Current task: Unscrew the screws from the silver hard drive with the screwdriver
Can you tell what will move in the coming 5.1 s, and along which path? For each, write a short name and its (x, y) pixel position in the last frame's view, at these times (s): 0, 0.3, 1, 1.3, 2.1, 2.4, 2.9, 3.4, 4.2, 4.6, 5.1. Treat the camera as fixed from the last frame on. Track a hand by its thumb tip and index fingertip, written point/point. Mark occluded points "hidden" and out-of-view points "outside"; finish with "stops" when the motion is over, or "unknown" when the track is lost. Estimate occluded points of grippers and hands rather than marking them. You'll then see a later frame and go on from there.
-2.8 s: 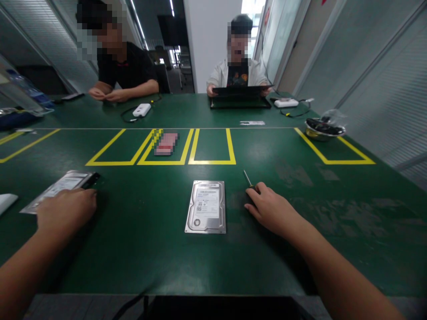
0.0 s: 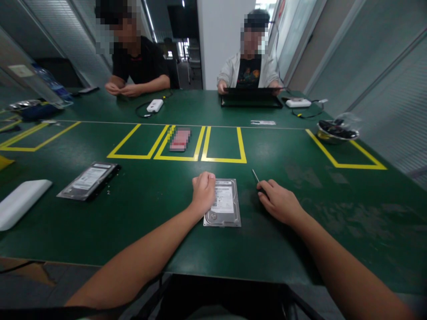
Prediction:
black and yellow screwdriver: (261, 188) (261, 187) (263, 191) (263, 191) (263, 191) (263, 191) (263, 191) (263, 191) (261, 187) (262, 187) (261, 154)
left hand: (212, 175)/(215, 183) (211, 174)/(215, 181) (208, 174)/(208, 176) (209, 175)/(210, 176) (209, 177)/(209, 179) stops
right hand: (260, 192)/(258, 190) (259, 191)/(258, 184) (230, 235)/(220, 208) (232, 230)/(220, 209) unknown

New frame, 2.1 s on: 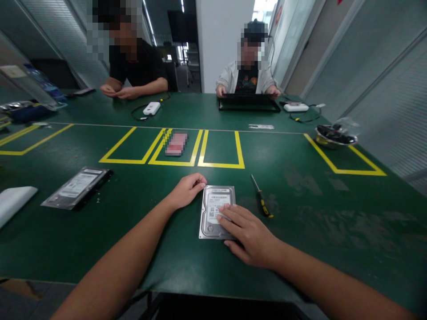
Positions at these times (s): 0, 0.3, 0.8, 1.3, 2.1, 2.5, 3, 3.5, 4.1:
black and yellow screwdriver: (262, 200) (262, 200) (262, 200) (262, 200) (260, 195) (261, 196) (260, 164) (217, 164) (217, 165)

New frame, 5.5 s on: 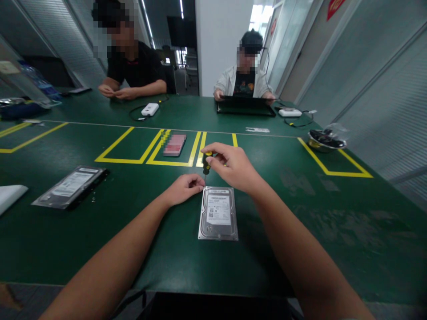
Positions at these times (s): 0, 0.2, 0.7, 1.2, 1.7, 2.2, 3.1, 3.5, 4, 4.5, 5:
right hand: (209, 159)/(201, 155) (203, 160)/(199, 160) (209, 159)/(193, 159) (205, 159)/(199, 156) (204, 160)/(201, 158) (205, 158)/(202, 157) (207, 157)/(201, 157) (207, 157)/(201, 157) (205, 157)/(203, 158) (202, 159)/(204, 159) (205, 157)/(211, 159)

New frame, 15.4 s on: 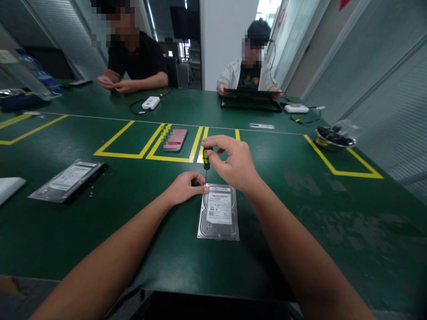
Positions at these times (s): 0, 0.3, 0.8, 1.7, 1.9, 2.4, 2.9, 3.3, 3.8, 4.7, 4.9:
right hand: (211, 152)/(202, 150) (204, 154)/(202, 151) (208, 152)/(202, 151) (202, 154)/(204, 153) (203, 154)/(205, 153) (205, 154)/(204, 153) (208, 153)/(200, 147) (203, 155)/(203, 152) (204, 154)/(202, 153) (207, 153)/(206, 152) (207, 153)/(205, 152)

